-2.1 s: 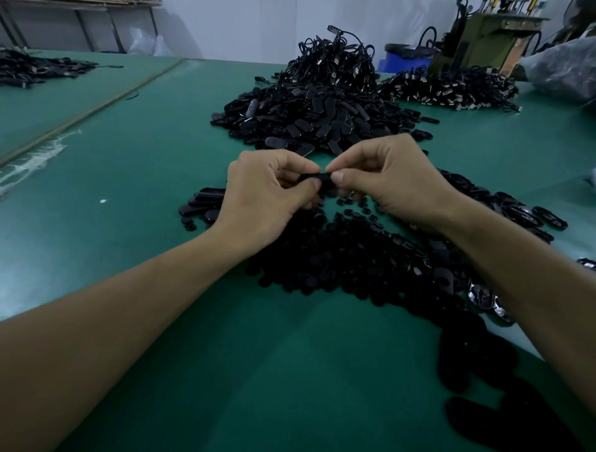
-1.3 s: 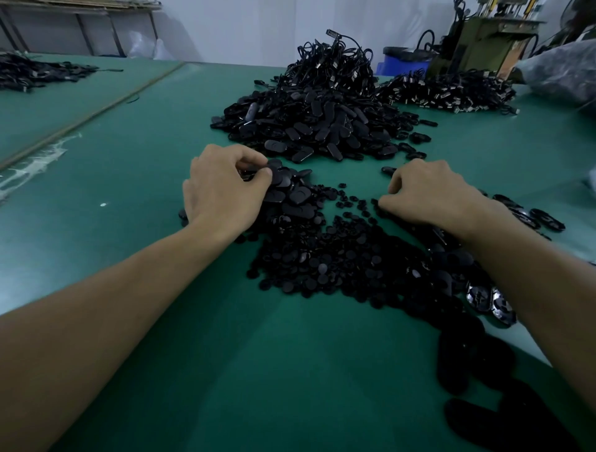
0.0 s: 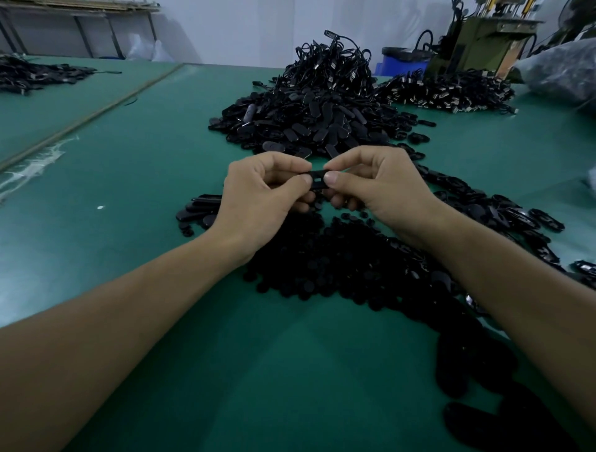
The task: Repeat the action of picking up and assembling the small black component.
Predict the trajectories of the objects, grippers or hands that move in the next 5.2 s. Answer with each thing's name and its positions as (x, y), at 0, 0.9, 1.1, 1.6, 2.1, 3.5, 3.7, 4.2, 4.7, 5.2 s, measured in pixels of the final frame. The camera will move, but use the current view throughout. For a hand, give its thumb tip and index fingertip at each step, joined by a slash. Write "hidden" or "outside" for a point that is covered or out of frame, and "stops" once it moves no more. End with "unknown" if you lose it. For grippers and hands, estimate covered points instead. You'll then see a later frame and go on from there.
black oval plastic shell: (317, 180) (309, 179) (309, 179) (308, 178) (308, 178) (308, 179) (306, 179) (309, 176) stops
small round black button: hidden hidden hidden (315, 195) (315, 173) hidden hidden hidden hidden hidden
left hand: (307, 179)/(309, 172) (297, 175)/(299, 169) (298, 176)/(300, 169) (297, 174)/(298, 169) (312, 181)/(310, 174) (309, 181)/(307, 173) (308, 183)/(305, 173) (308, 179)/(305, 171) (302, 180)/(300, 168) (311, 177)/(307, 168)
right hand: (324, 177)/(326, 174) (318, 221)/(322, 223) (317, 214)/(317, 219) (323, 189)/(324, 193) (318, 172)/(318, 172) (317, 182)/(309, 173) (315, 184)/(308, 176) (317, 183)/(314, 176) (326, 161)/(329, 165) (314, 170)/(315, 169)

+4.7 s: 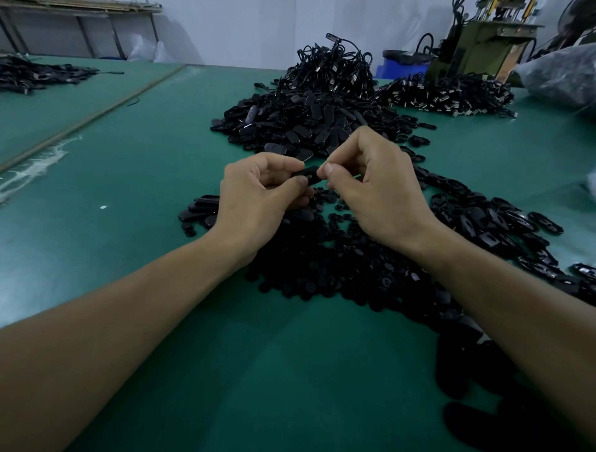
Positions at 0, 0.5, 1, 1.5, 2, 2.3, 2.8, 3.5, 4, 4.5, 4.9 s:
black oval plastic shell: (308, 175) (309, 175) (310, 178) (307, 177) (312, 183) (315, 183) (315, 185) (314, 184) (295, 172) (260, 171) hidden
left hand: (304, 182)/(301, 170) (313, 179)/(308, 170) (310, 184)/(310, 172) (307, 183)/(307, 171) (312, 184)/(309, 166) (314, 186)/(311, 171) (317, 189)/(314, 177) (318, 189)/(315, 175) (291, 170)/(292, 162) (273, 163)/(272, 155) (260, 168)/(267, 160)
right hand: (327, 164)/(330, 168) (316, 172)/(316, 171) (319, 174)/(316, 182) (316, 180)/(309, 173) (323, 181)/(320, 173) (324, 185)/(323, 176) (322, 187)/(324, 180) (326, 188)/(324, 181) (353, 191)/(362, 188) (360, 206)/(360, 212) (382, 201)/(387, 205)

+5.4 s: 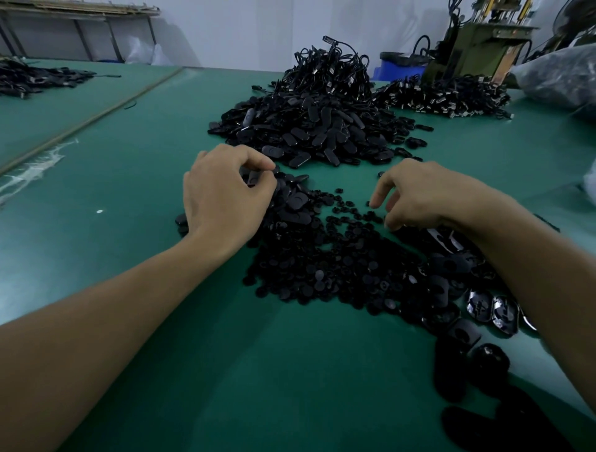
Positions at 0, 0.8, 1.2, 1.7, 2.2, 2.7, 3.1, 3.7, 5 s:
black oval plastic shell: hidden (329, 178) (318, 183) (321, 184) (307, 162) (312, 167) (309, 169) (317, 183) (314, 178)
small round black button: hidden hidden hidden hidden hidden hidden hidden (331, 164) (319, 175)
left hand: (270, 167)/(278, 166) (328, 194)/(321, 183) (311, 190)/(313, 179) (312, 176)/(311, 173) (319, 179)/(307, 155) (311, 181)/(317, 145) (307, 180)/(310, 155) (311, 188)/(318, 173) (315, 183)/(316, 165)
right hand: (385, 226)/(373, 210) (326, 162)/(329, 167) (320, 175)/(320, 186) (327, 186)/(321, 177) (321, 180)/(317, 178) (324, 234)/(326, 230) (338, 170)/(340, 173) (334, 168)/(332, 163) (325, 177)/(323, 175)

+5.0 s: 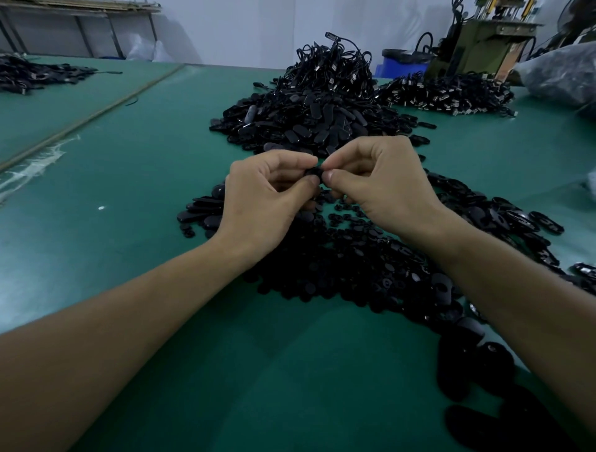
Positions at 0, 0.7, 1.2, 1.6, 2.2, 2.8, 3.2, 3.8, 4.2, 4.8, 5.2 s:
black oval plastic shell: (316, 174) (315, 179) (316, 181) (317, 180) (305, 175) (257, 179) hidden hidden hidden hidden hidden
black oval plastic shell: hidden hidden hidden hidden hidden hidden hidden (370, 181) (324, 186) (318, 185) (304, 169)
left hand: (316, 179)/(318, 161) (315, 182)/(310, 163) (317, 183)/(314, 170) (318, 185)/(315, 168) (301, 176)/(299, 166) (274, 175)/(279, 169) (275, 176)/(279, 168) (311, 178)/(315, 162) (313, 186)/(318, 179) (314, 181)/(310, 167) (309, 179)/(311, 174)
right hand: (326, 173)/(325, 172) (320, 185)/(324, 171) (326, 184)/(326, 178) (325, 181)/(327, 176) (341, 167)/(330, 164) (392, 203)/(393, 196) (400, 200)/(399, 195) (365, 184)/(369, 188) (325, 201)/(315, 184) (327, 186)/(325, 180) (319, 197)/(315, 197)

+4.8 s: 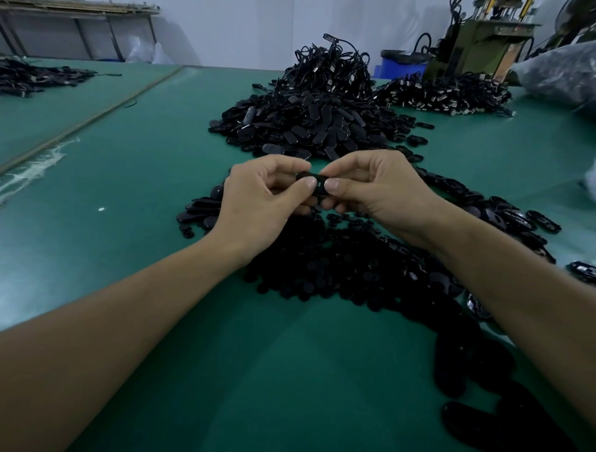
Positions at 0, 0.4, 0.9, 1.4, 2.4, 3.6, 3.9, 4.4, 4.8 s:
black oval plastic shell: (317, 185) (303, 170) (300, 165) (298, 165) (303, 170) (311, 184) (316, 183) (306, 187) (311, 183)
left hand: (313, 181)/(309, 167) (307, 179)/(310, 175) (299, 175)/(294, 149) (296, 172)/(299, 152) (300, 176)/(303, 157) (312, 189)/(322, 173) (315, 192)/(321, 175) (305, 191)/(312, 177) (312, 185)/(309, 166)
right hand: (326, 186)/(324, 180) (318, 196)/(314, 197) (312, 227)/(309, 225) (317, 210)/(306, 217) (315, 188)/(312, 183) (320, 181)/(314, 180) (321, 183)/(330, 178) (321, 187)/(311, 182) (320, 185)/(320, 178)

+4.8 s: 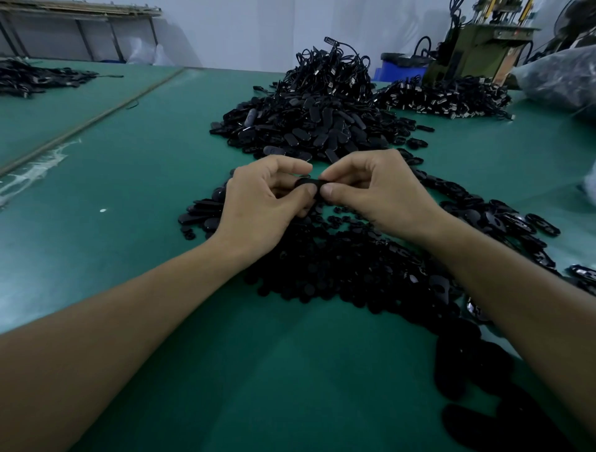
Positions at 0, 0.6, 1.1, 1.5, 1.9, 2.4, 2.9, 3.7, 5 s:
black oval plastic shell: (312, 186) (315, 190) (311, 188) (263, 174) hidden hidden hidden hidden hidden
black oval plastic shell: hidden hidden hidden hidden hidden hidden (370, 200) (324, 193) (305, 189)
left hand: (313, 187)/(310, 170) (316, 193)/(315, 179) (311, 189)/(312, 177) (277, 164)/(286, 160) (267, 173)/(273, 164) (272, 176)/(275, 178) (263, 176)/(272, 170) (317, 188)/(322, 190) (298, 185)/(299, 175)
right hand: (321, 188)/(321, 181) (324, 191)/(327, 190) (322, 189)/(320, 185) (364, 199)/(388, 186) (363, 179)/(379, 181) (367, 166)/(394, 165) (358, 199)/(372, 204) (332, 191)/(329, 180) (320, 222)/(316, 217)

